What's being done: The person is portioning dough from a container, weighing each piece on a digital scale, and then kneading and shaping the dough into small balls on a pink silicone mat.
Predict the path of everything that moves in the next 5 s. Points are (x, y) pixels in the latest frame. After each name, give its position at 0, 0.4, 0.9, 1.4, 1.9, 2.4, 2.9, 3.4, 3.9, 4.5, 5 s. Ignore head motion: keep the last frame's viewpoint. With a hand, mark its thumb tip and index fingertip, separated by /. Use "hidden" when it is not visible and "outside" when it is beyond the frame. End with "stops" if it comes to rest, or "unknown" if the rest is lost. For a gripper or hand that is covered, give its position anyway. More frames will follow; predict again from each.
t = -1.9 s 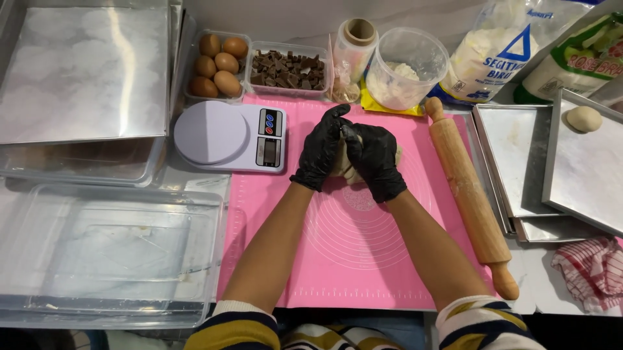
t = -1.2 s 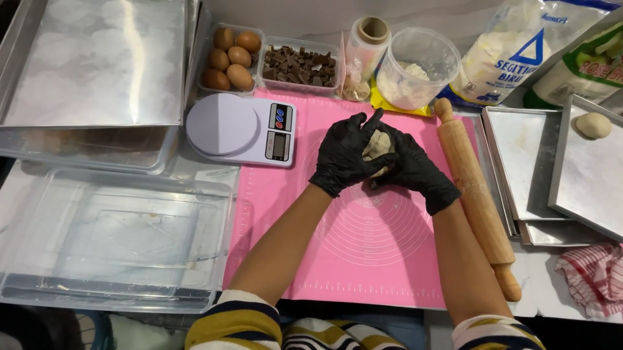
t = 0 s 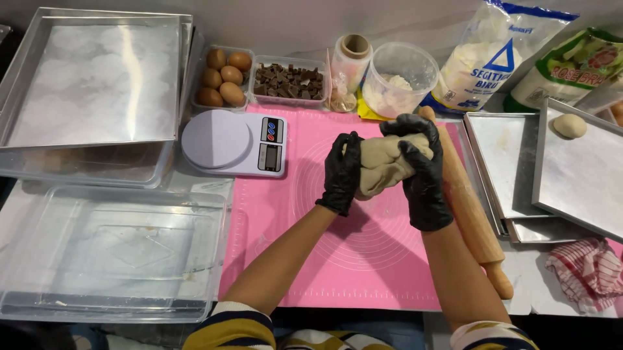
large lump of dough: (386, 161) (384, 163) (385, 174) (380, 174) (380, 168) (366, 176) (364, 173) (360, 173) (361, 175) (376, 167) (370, 174)
left hand: (356, 134)/(358, 140) (397, 182)/(380, 138) (387, 201)/(382, 156) (394, 176)/(381, 156) (390, 175)/(382, 155) (353, 137)/(360, 122) (365, 143)/(372, 137) (373, 134)/(381, 148) (352, 155)/(360, 148) (396, 172)/(386, 140) (390, 167)/(379, 166)
right hand: (399, 139)/(404, 114) (392, 142)/(395, 142) (387, 138)/(384, 160) (381, 148)/(382, 174) (364, 161)/(385, 146) (375, 154)/(387, 117) (347, 193)/(357, 145) (344, 180)/(356, 153) (341, 184)/(355, 141) (443, 150)/(399, 116) (430, 145)/(388, 117)

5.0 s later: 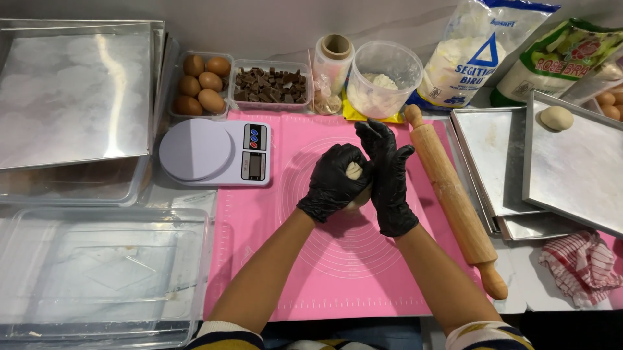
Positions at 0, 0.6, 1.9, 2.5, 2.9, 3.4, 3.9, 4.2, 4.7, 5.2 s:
large lump of dough: (355, 178) (352, 180) (347, 173) (348, 167) (346, 166) (346, 167) (348, 174) (342, 176) (351, 167) (345, 177)
left hand: (375, 169)/(364, 168) (362, 164)/(352, 174) (354, 165)/(354, 151) (358, 153)/(348, 156) (346, 151)/(345, 143) (349, 145)/(340, 149) (348, 145)/(339, 158) (334, 138)/(339, 157) (348, 145)/(337, 157) (355, 153)/(340, 155)
right hand: (413, 147)/(370, 119) (398, 143)/(358, 120) (336, 194)/(346, 154) (335, 185)/(344, 149) (328, 187)/(341, 154) (327, 181)/(338, 145) (336, 197)/(340, 136) (344, 203)/(338, 153) (348, 193)/(352, 146) (349, 165)/(350, 146)

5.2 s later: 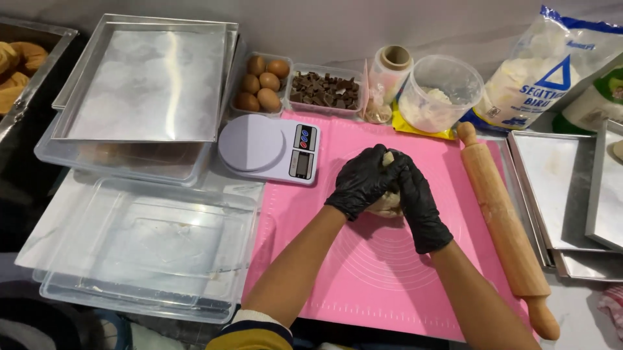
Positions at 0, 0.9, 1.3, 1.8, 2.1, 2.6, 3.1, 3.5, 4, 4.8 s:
large lump of dough: (388, 187) (394, 184) (390, 183) (395, 180) (395, 183) (390, 193) (387, 185) (373, 186) (384, 186) (392, 202)
left hand: (404, 163)/(385, 165) (393, 150)/(385, 171) (378, 163)/(388, 146) (383, 170)/(392, 157) (392, 159)/(385, 150) (393, 174)/(385, 171) (377, 174)/(364, 147) (343, 242)/(337, 207) (343, 245)/(337, 209) (338, 242)/(334, 207)
right hand: (393, 175)/(396, 156) (406, 185)/(401, 158) (403, 168)/(394, 155) (412, 163)/(403, 151) (414, 166)/(407, 147) (406, 166)/(399, 161) (403, 162)/(402, 158) (368, 230)/(366, 165) (379, 209)/(382, 168) (394, 217)/(406, 182)

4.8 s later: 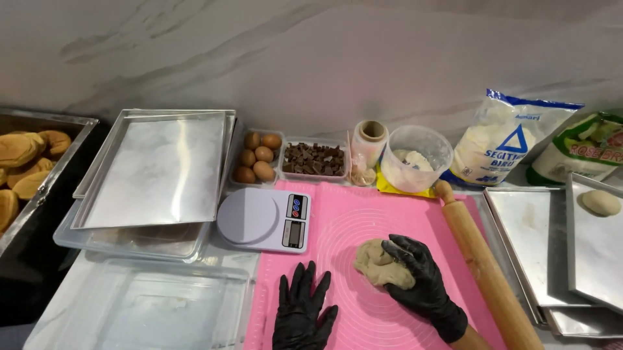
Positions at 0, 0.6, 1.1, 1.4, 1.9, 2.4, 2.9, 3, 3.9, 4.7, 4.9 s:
large lump of dough: (381, 264) (388, 278) (383, 263) (382, 262) (393, 282) (387, 270) (390, 243) (395, 240) (402, 270) (398, 264) (386, 276)
left hand: (335, 306)/(328, 272) (331, 306)/(337, 294) (332, 301)/(334, 295) (332, 306)/(332, 301) (332, 307)/(332, 305) (329, 308)/(330, 304) (354, 319)/(343, 276) (354, 319)/(343, 276) (401, 244)/(391, 248) (388, 246)/(379, 252) (377, 241)/(371, 232)
right hand: (385, 278)/(390, 246) (382, 279)/(397, 259) (378, 288)/(383, 247) (379, 291)/(379, 254) (388, 278)/(395, 281) (388, 299)/(389, 250) (380, 262)/(385, 226) (381, 263)/(386, 228) (412, 243)/(399, 234) (392, 254)/(395, 244) (395, 260)/(390, 248)

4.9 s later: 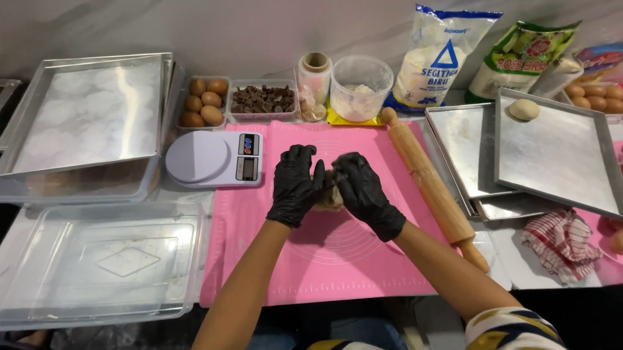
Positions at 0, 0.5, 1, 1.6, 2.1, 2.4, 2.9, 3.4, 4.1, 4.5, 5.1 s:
pink plastic dough scraper: hidden hidden hidden hidden hidden hidden hidden (289, 84) (357, 147) (363, 152) (340, 163)
left hand: (320, 162)/(314, 154) (332, 178)/(321, 182) (329, 175)/(317, 181) (348, 221)/(331, 170) (332, 204)/(330, 184) (319, 175)/(315, 173) (329, 198)/(318, 160) (316, 178)/(309, 167) (335, 208)/(325, 166) (333, 214)/(327, 172) (334, 208)/(322, 175)
right hand: (337, 175)/(332, 166) (334, 172)/(339, 180) (347, 176)/(346, 179) (335, 198)/(334, 157) (339, 223)/(330, 174) (336, 212)/(330, 164) (337, 168)/(334, 151) (289, 99)/(305, 105) (374, 148)/(384, 147) (367, 167)/(381, 142) (350, 179)/(354, 146)

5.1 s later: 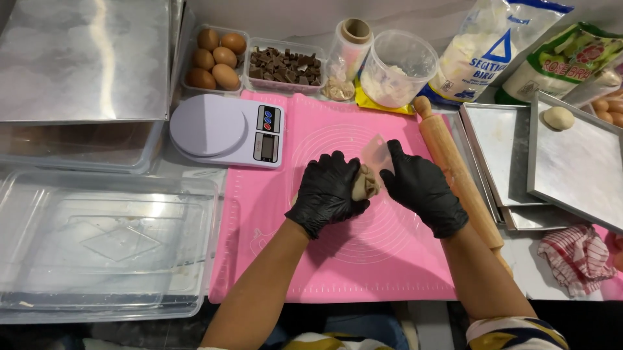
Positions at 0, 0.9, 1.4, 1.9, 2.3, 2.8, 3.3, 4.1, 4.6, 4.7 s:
large lump of dough: (360, 184) (357, 186) (360, 193) (365, 206) (368, 204) (340, 217) stops
pink plastic dough scraper: (376, 156) (362, 159) (368, 162) (423, 150) (400, 158) (400, 164) stops
white digital kitchen scale: (228, 131) (228, 131) (228, 131) (228, 131) (228, 131) (229, 138) (239, 138) (275, 142) (271, 138) (271, 137)
left hand: (365, 205)/(357, 167) (374, 181)/(347, 169) (364, 217)/(360, 181) (370, 230)/(373, 192) (379, 227)/(370, 186) (270, 194)/(257, 172) (276, 196)/(249, 172) (269, 210)/(235, 173) (248, 211)/(238, 180) (244, 215)/(237, 184)
right hand: (380, 173)/(391, 137) (368, 175)/(375, 146) (370, 169)/(383, 142) (404, 149)/(431, 125) (400, 158)/(413, 116) (263, 123)/(259, 104) (245, 113)/(254, 110) (305, 138)/(299, 149) (302, 144)/(309, 144) (294, 156)/(302, 145)

